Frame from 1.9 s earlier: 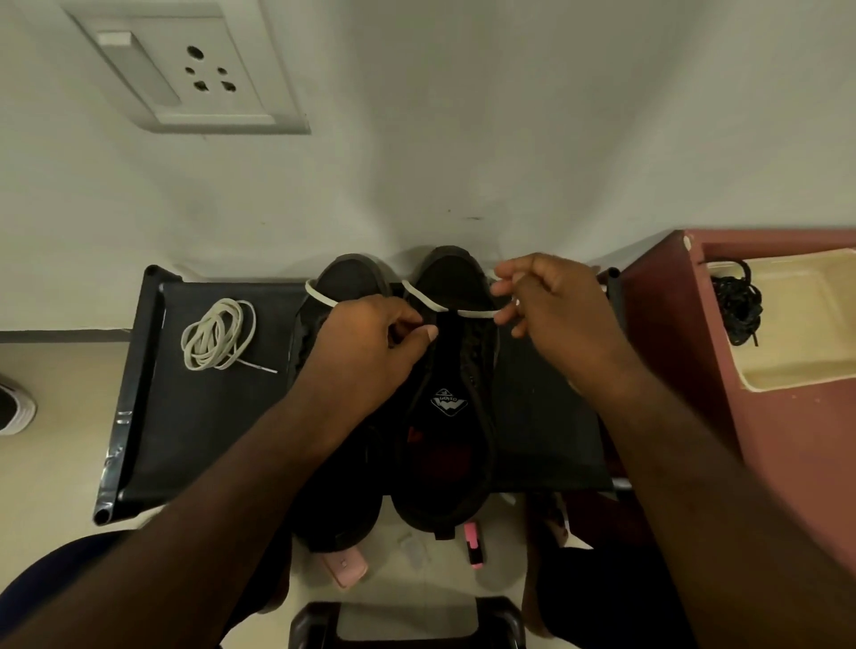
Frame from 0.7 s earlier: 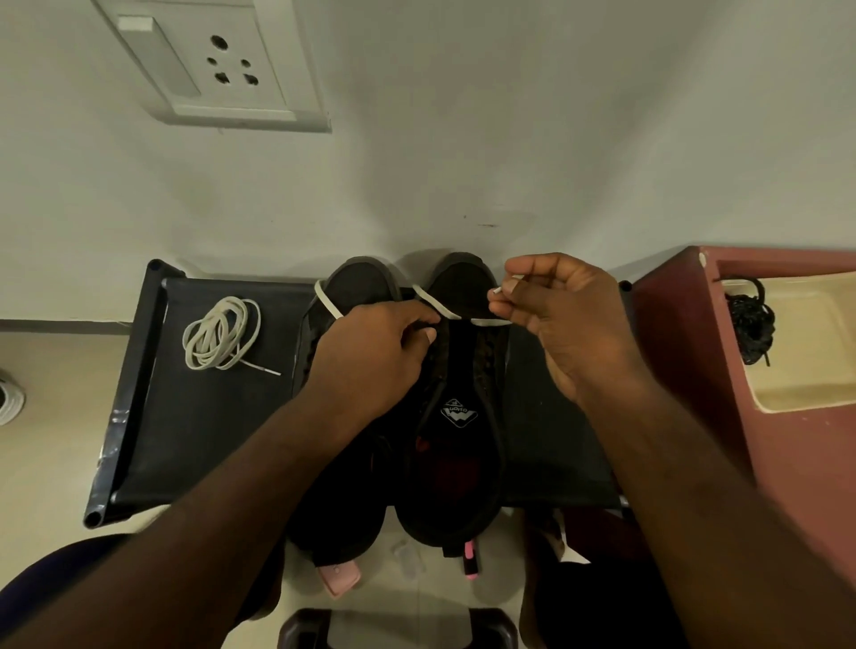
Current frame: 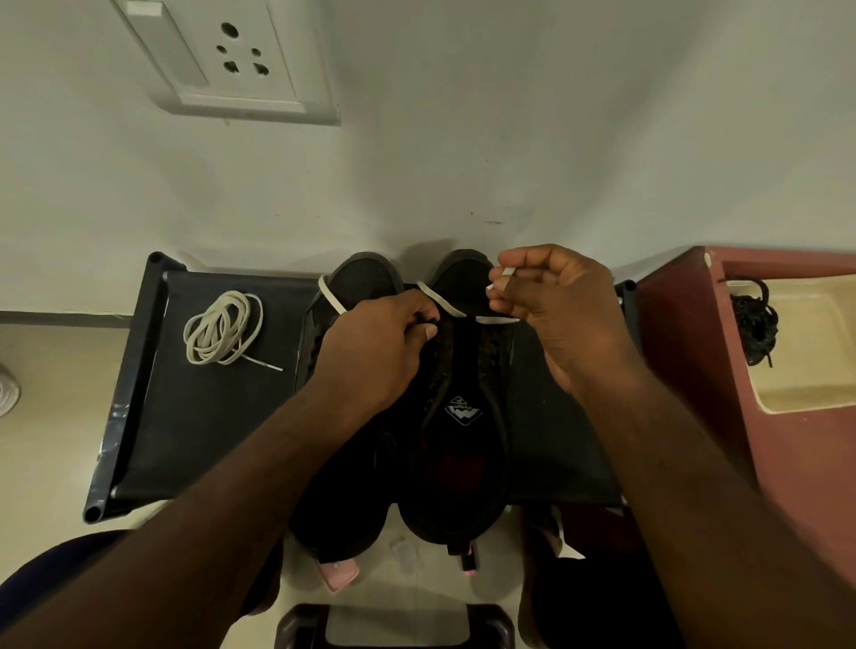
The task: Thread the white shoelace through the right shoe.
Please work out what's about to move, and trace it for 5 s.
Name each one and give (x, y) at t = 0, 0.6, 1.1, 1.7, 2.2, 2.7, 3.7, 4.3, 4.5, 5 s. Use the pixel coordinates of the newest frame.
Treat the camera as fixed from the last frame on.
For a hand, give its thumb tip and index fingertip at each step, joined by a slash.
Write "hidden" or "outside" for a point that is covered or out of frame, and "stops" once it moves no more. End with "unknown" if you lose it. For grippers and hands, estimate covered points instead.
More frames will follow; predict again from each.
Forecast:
white shoelace: (492, 320) (486, 320) (489, 320) (484, 321) (485, 320) (494, 318) (491, 319) (493, 317) (502, 309) (506, 309)
left hand: (430, 320)/(436, 315) (437, 322)/(437, 309) (496, 357)/(487, 364) (502, 385)/(489, 373) (499, 386)/(489, 376) (499, 344)/(492, 324) (501, 352)/(500, 330) (500, 344)/(501, 334) (499, 341)/(496, 334) (497, 339)/(509, 332)
right hand: (499, 281)/(501, 262) (503, 304)/(499, 287) (510, 314)/(509, 299) (500, 315)/(500, 302) (502, 315)/(502, 299) (525, 310)/(535, 289) (508, 319)/(516, 295) (508, 321)/(516, 292) (508, 320)/(515, 295) (510, 328)/(523, 299)

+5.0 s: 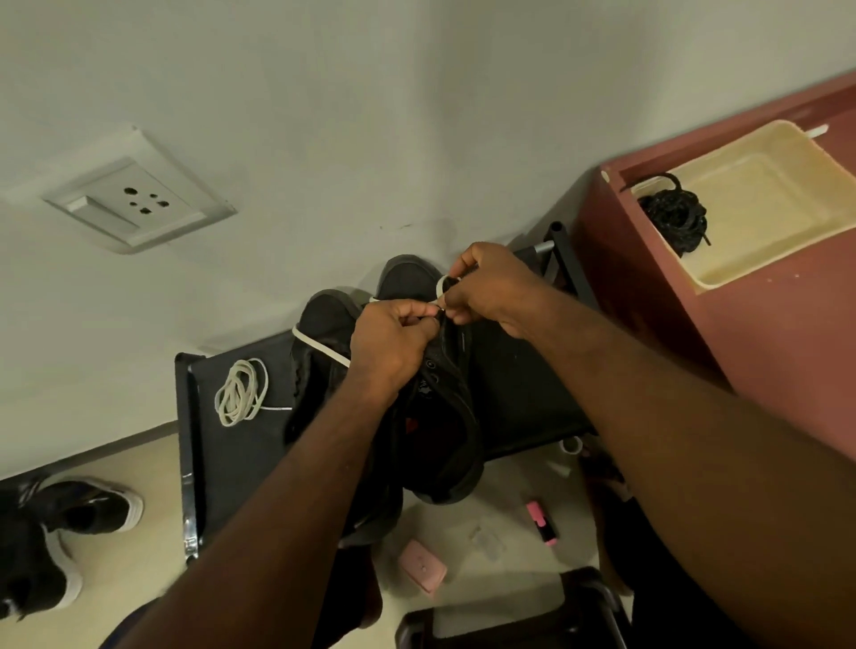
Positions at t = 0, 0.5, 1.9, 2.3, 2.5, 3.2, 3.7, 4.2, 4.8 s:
white shoelace: (440, 292) (434, 298) (424, 307) (427, 309) (432, 311) (429, 310) (413, 297) (414, 327) (411, 332)
left hand: (438, 319)/(444, 310) (433, 323)/(437, 321) (446, 333)/(440, 326) (441, 331)/(443, 338) (441, 323)/(432, 341) (427, 319)/(429, 331) (371, 277)/(387, 283) (402, 328)/(387, 340) (383, 341)/(375, 357)
right hand: (448, 306)/(453, 278) (448, 310)/(445, 285) (448, 301)/(431, 308) (452, 308)/(439, 318) (454, 308)/(451, 320) (448, 313)/(429, 312) (424, 329)/(427, 321) (425, 330)/(426, 316) (427, 333)/(427, 309)

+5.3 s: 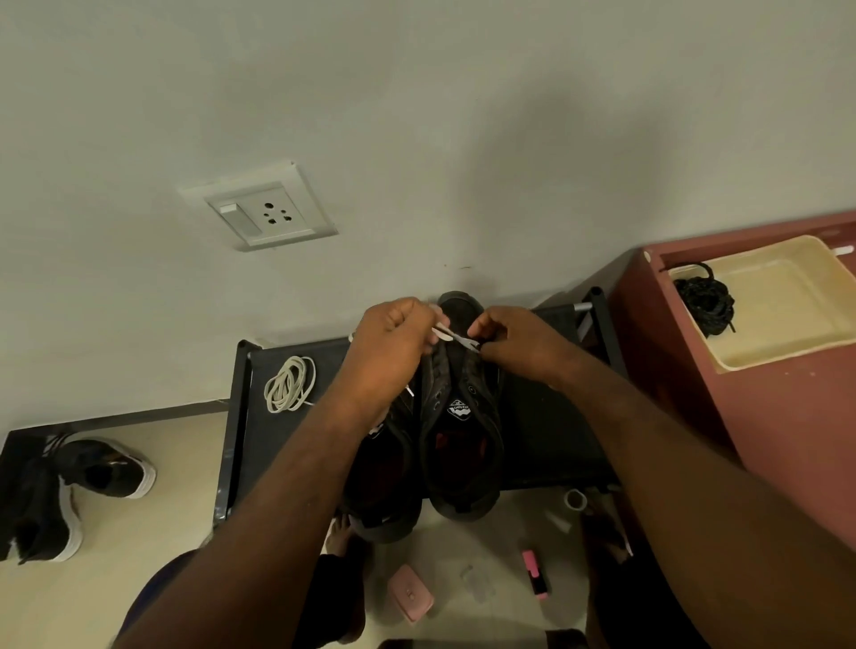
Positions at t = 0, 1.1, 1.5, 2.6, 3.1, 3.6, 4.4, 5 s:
white shoelace: (461, 340) (466, 339) (450, 330) (454, 346) (449, 349) (448, 350) (483, 347) (474, 346)
left hand: (428, 313)/(448, 336) (444, 334)/(444, 317) (440, 319)/(437, 306) (456, 399)/(443, 369) (438, 411)/(442, 391) (441, 410)/(445, 391) (457, 398)/(445, 381) (459, 396)/(448, 385)
right hand: (478, 351)/(472, 339) (462, 316)/(449, 277) (453, 331)/(449, 333) (445, 350)/(439, 348) (444, 351)/(437, 352) (439, 359)/(433, 363) (510, 287)/(494, 276) (484, 348)/(480, 345)

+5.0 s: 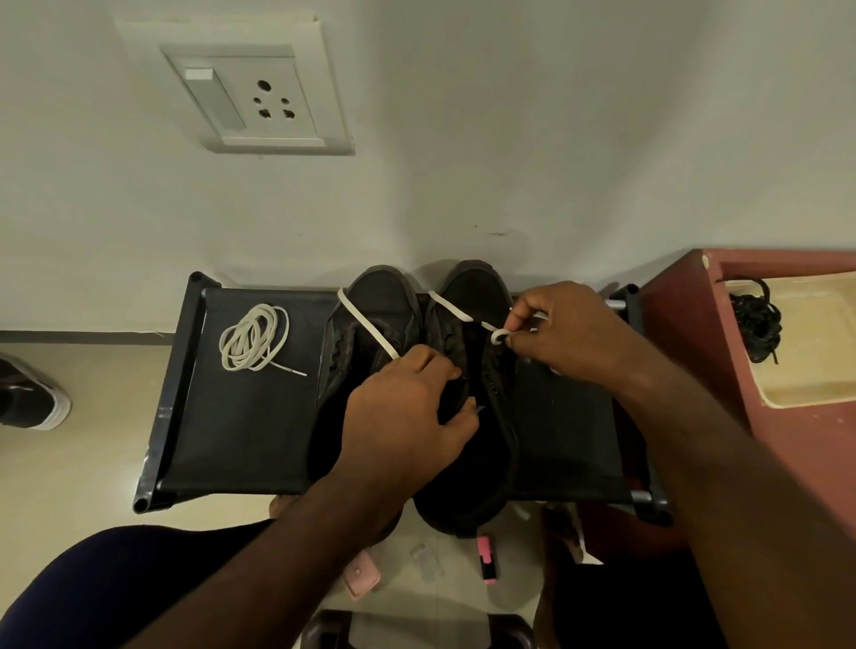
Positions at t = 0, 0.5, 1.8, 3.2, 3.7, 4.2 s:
white shoelace: (498, 333) (498, 332) (441, 304) (445, 306) (443, 303) (442, 300)
left hand: (480, 397)/(462, 377) (411, 346)/(375, 356) (435, 316)/(437, 308) (440, 321)/(438, 301) (441, 317)/(435, 301) (446, 338)/(464, 318)
right hand: (507, 338)/(506, 334) (517, 311)/(501, 315) (455, 336)/(452, 333) (456, 329)/(449, 325) (457, 329)/(449, 322) (459, 338)/(451, 326)

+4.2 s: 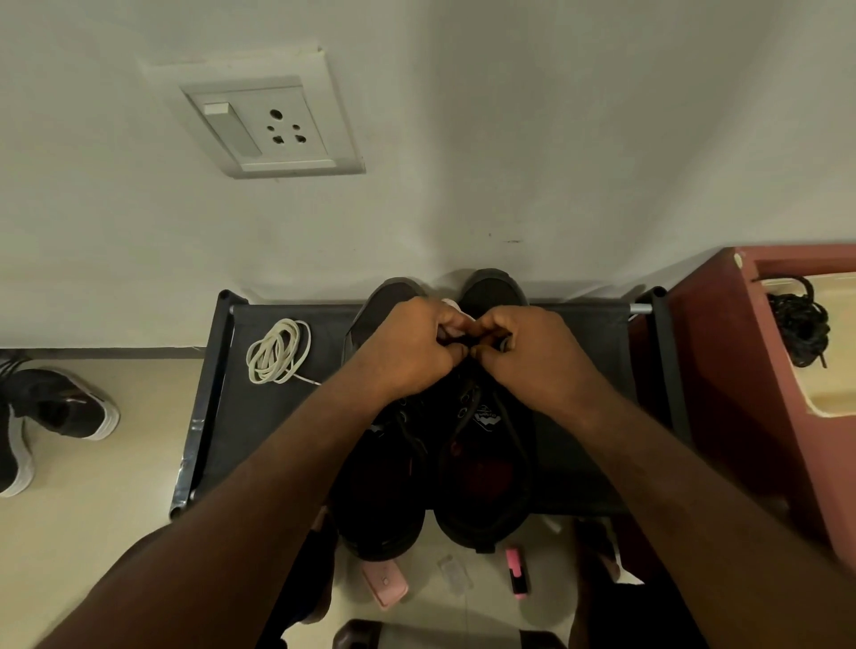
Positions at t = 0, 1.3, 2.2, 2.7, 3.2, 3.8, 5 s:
white shoelace: (459, 309) (471, 329) (465, 318) (458, 315) (472, 327) stops
left hand: (463, 348)/(481, 327) (460, 331)/(475, 320) (452, 331)/(471, 329) (446, 336)/(469, 330) (428, 339)/(464, 331) (435, 336)/(464, 325) (467, 331)/(463, 331)
right hand: (477, 347)/(468, 336) (471, 347)/(474, 349) (470, 349)/(473, 347) (470, 340)/(475, 350) (470, 338)/(478, 355) (469, 354)/(474, 375) (467, 345)/(480, 352)

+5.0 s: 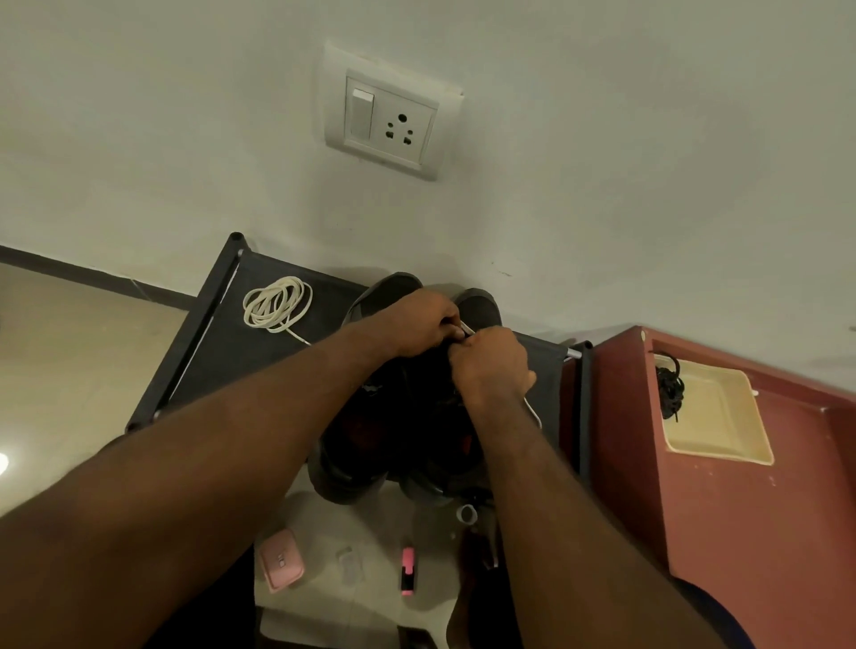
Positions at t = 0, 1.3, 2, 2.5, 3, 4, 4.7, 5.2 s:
white shoelace: (467, 329) (487, 337) (477, 340) (487, 348) (506, 349) (488, 353) (456, 344) (462, 349)
left hand: (460, 330)/(453, 330) (459, 330)/(464, 327) (467, 343)/(464, 338) (466, 344)/(464, 331) (463, 349)/(462, 334) (439, 332)/(456, 322) (415, 331)/(402, 334) (458, 342)/(435, 338)
right hand: (458, 341)/(464, 350) (518, 325)/(520, 335) (480, 346)/(483, 355) (489, 321)/(504, 317) (548, 264)/(527, 291) (474, 354)/(458, 379) (487, 345)/(494, 346) (485, 333)/(490, 339)

